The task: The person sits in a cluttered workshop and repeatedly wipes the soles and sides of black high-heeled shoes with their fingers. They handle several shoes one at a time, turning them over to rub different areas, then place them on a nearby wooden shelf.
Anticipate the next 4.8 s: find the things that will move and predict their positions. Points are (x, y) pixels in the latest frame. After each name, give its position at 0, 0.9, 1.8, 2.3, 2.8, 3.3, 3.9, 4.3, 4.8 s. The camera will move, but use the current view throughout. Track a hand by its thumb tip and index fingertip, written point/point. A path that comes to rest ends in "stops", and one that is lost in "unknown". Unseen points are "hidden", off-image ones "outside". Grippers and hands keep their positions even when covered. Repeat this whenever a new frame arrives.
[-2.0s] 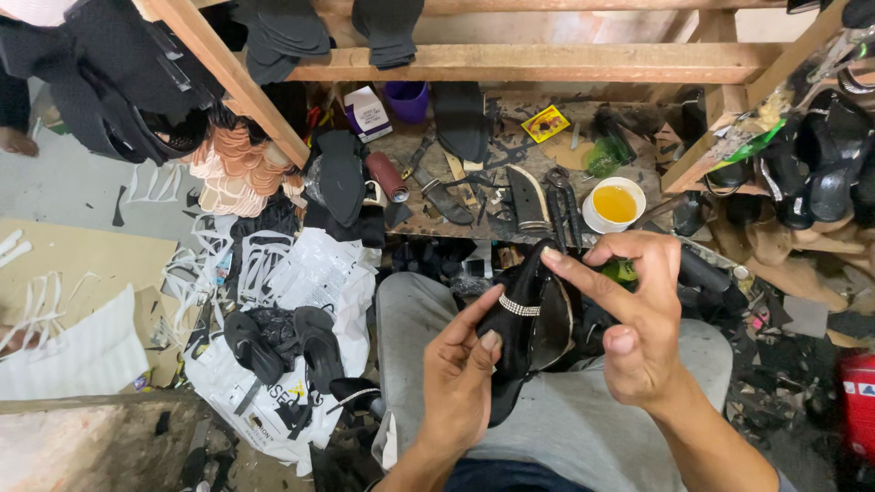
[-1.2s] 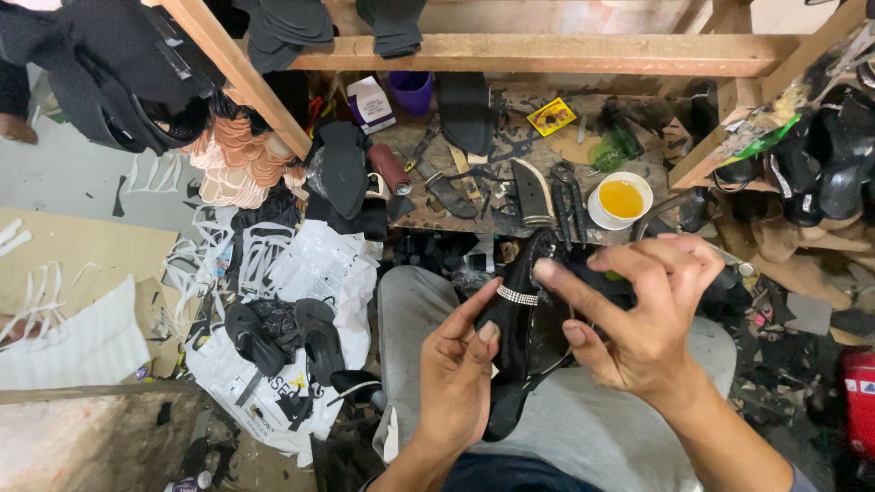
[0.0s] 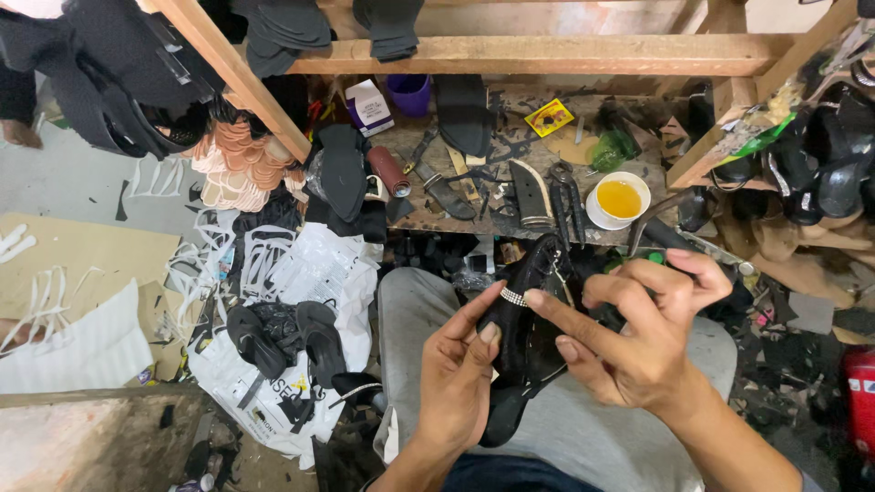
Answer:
black pointed slingback shoe with rhinestone band: (525, 342) (511, 338) (532, 333) (525, 348) (523, 356) (521, 356) (518, 354) (493, 323) (491, 361)
left hand: (494, 336)/(499, 289) (465, 324)/(471, 291) (494, 321)/(492, 284) (486, 332)/(484, 291) (482, 335)/(479, 293) (483, 331)/(480, 291) (480, 330)/(480, 291) (472, 346)/(463, 294) (469, 347)/(451, 282)
right hand: (557, 330)/(543, 284) (603, 216)/(618, 198) (568, 320)/(552, 250) (548, 318)/(539, 260) (547, 330)/(535, 271) (541, 345)/(530, 287) (540, 342)/(520, 292) (632, 204)/(624, 185) (614, 207)/(631, 213)

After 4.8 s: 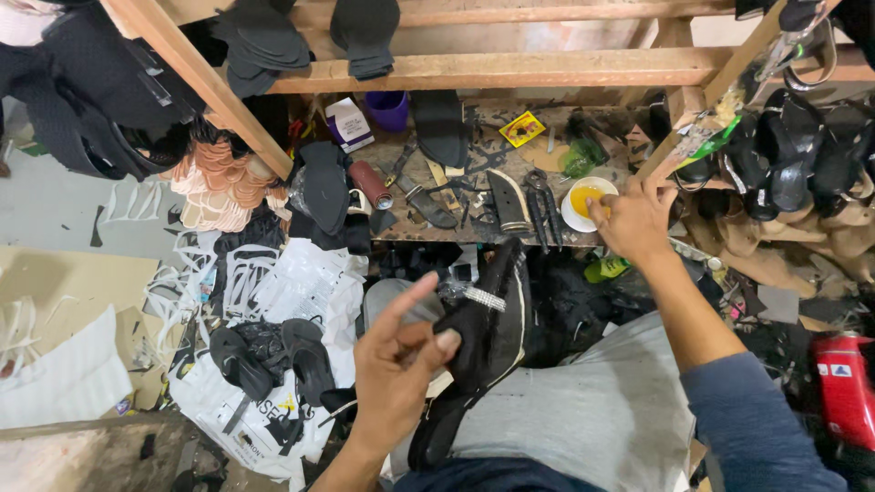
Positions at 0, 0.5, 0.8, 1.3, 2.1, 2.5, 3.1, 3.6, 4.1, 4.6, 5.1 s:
black pointed slingback shoe with rhinestone band: (479, 350) (513, 356) (499, 361) (501, 363) (502, 367) (499, 363) (498, 357) (477, 325) (476, 346) (491, 361) (488, 369)
left hand: (458, 338)/(439, 279) (479, 301)/(461, 257) (470, 305)/(453, 262) (473, 303)/(460, 261) (473, 304)/(463, 265) (472, 301)/(463, 265) (468, 295)/(461, 261) (446, 313)/(444, 293) (452, 316)/(441, 272) (470, 313)/(467, 274) (466, 318)/(465, 281)
right hand: (586, 208)/(602, 214) (555, 332)/(524, 272) (529, 337)/(508, 282) (533, 342)/(510, 288) (532, 350)/(508, 295) (532, 354)/(504, 314) (523, 355)/(502, 313) (585, 207)/(594, 182) (604, 191)/(598, 200) (549, 356)/(508, 298) (529, 360)/(501, 309)

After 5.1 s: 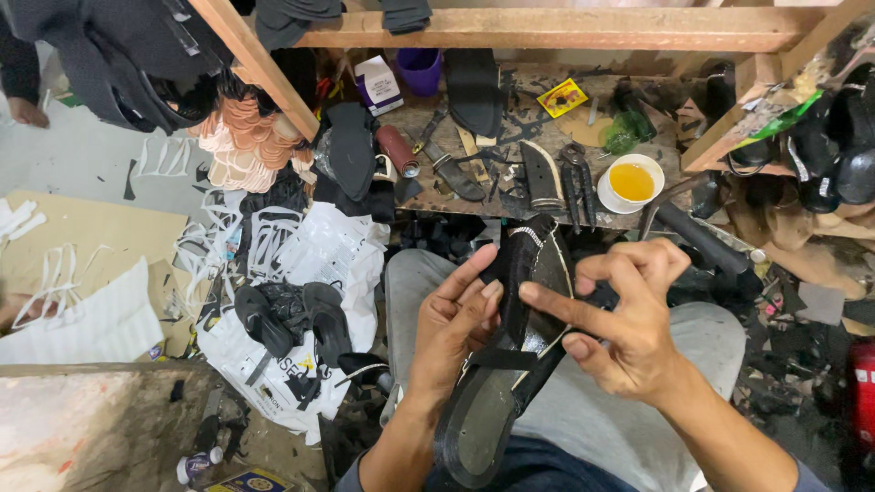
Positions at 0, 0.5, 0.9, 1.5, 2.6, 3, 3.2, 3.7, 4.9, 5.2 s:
black pointed slingback shoe with rhinestone band: (510, 347) (515, 345) (512, 332) (516, 341) (510, 306) (491, 328) (492, 317) (522, 299) stops
left hand: (490, 293)/(491, 254) (489, 291)/(487, 251) (485, 283)/(478, 244) (490, 296)/(491, 252) (502, 297)/(495, 262) (461, 286)/(459, 250) (463, 278)/(461, 244) (493, 255)/(486, 220) (486, 260)/(471, 226) (487, 262)/(471, 225)
right hand: (559, 343)/(532, 286) (551, 339)/(532, 281) (541, 360)/(522, 313) (554, 354)/(533, 305) (644, 233)/(605, 218) (612, 192)/(621, 180) (617, 182)/(628, 185) (569, 325)/(537, 274) (540, 332)/(537, 290) (543, 334)/(537, 294)

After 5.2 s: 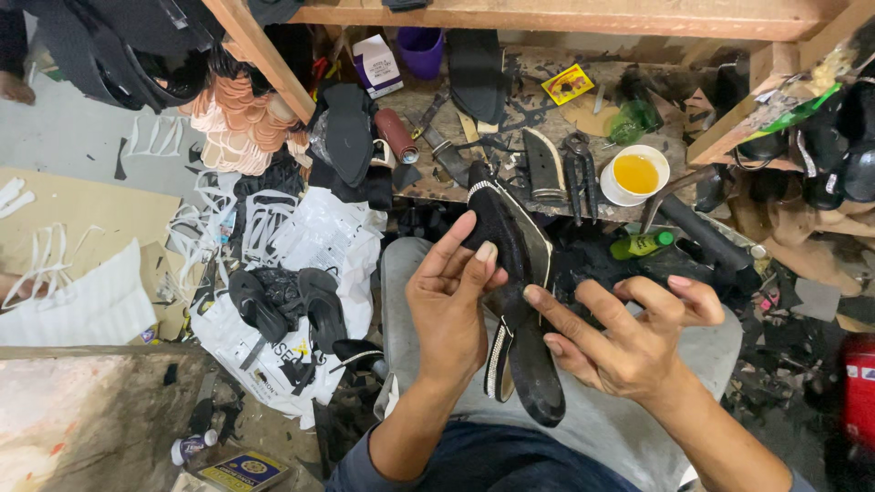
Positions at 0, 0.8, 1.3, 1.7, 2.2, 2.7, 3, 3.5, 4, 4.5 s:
black pointed slingback shoe with rhinestone band: (518, 291) (516, 294) (514, 293) (531, 296) (516, 267) (508, 250) (516, 237) (527, 220) (501, 207) (528, 213)
left hand: (488, 256)/(472, 216) (487, 259)/(470, 219) (486, 261)/(472, 223) (488, 276)/(482, 226) (475, 252)/(459, 208) (470, 247)/(445, 201) (475, 299)/(501, 250) (510, 296)/(508, 292) (472, 256)/(473, 263) (475, 270)/(496, 260)
right hand: (544, 333)/(539, 291) (562, 330)/(535, 297) (574, 330)/(543, 301) (764, 268)/(817, 172) (564, 336)/(638, 246) (554, 348)/(647, 271) (552, 341)/(661, 263) (565, 337)/(652, 257) (554, 317)/(591, 244) (560, 330)/(543, 253)

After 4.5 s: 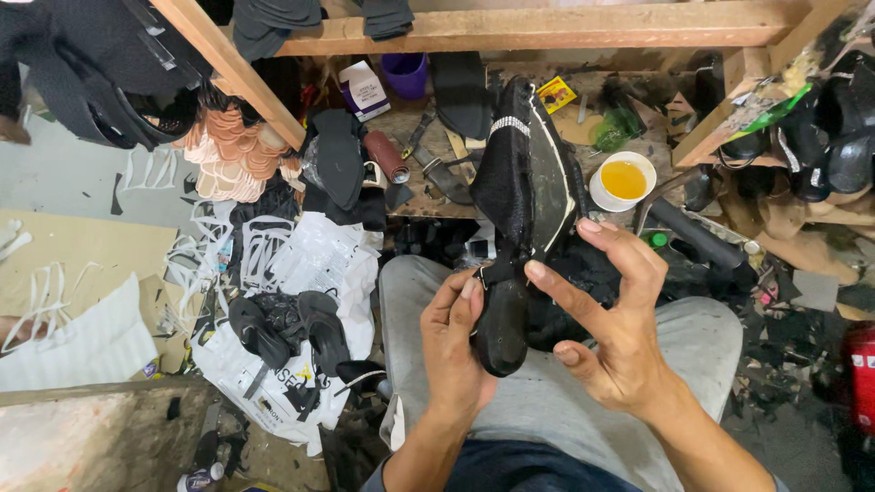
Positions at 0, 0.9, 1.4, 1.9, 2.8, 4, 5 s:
black pointed slingback shoe with rhinestone band: (520, 225) (521, 244) (509, 242) (484, 255) (540, 242) (549, 249) (563, 262)
left hand: (469, 286)/(490, 275) (473, 290)/(489, 286) (463, 284)/(482, 272) (441, 286)/(468, 278) (484, 270)/(508, 271) (490, 278)/(509, 291) (501, 278)/(521, 281)
right hand: (558, 345)/(536, 267) (525, 338)/(523, 279) (534, 329)/(522, 281) (606, 196)/(623, 185) (551, 341)/(543, 267) (545, 376)/(530, 304) (542, 408)/(515, 359)

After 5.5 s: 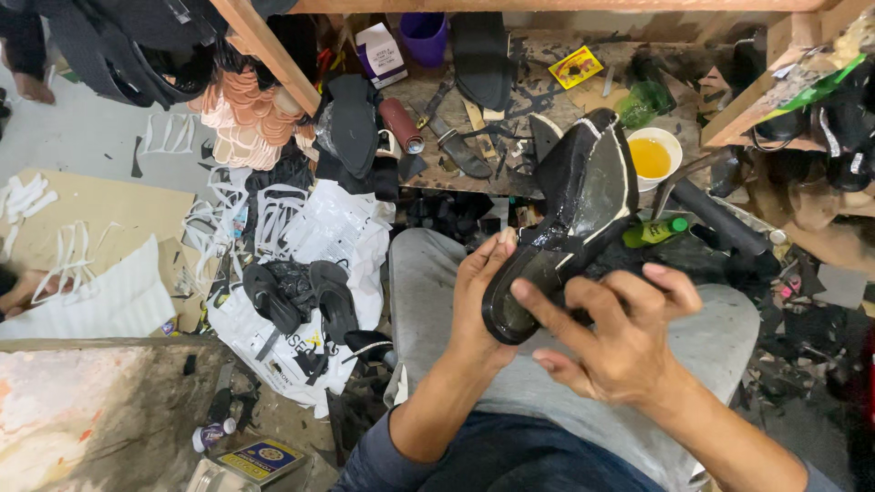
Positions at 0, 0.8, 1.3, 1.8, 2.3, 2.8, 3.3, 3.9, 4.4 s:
black pointed slingback shoe with rhinestone band: (569, 225) (579, 250) (549, 255) (557, 254) (534, 253) (472, 282) (534, 301) (559, 311) (543, 312)
left hand: (504, 237)/(524, 240) (517, 250)/(527, 252) (485, 239)/(486, 255) (447, 222)/(514, 221) (472, 240)/(492, 236) (419, 220)/(454, 222) (495, 231)/(529, 234) (524, 238)/(557, 247) (515, 236)/(544, 246)
right hand: (534, 351)/(528, 284) (528, 366)/(501, 325) (719, 234)/(824, 113) (650, 290)/(678, 178) (586, 335)/(595, 250) (647, 184)/(647, 143) (668, 217)/(643, 179) (643, 254)/(605, 196) (635, 264)/(569, 228)

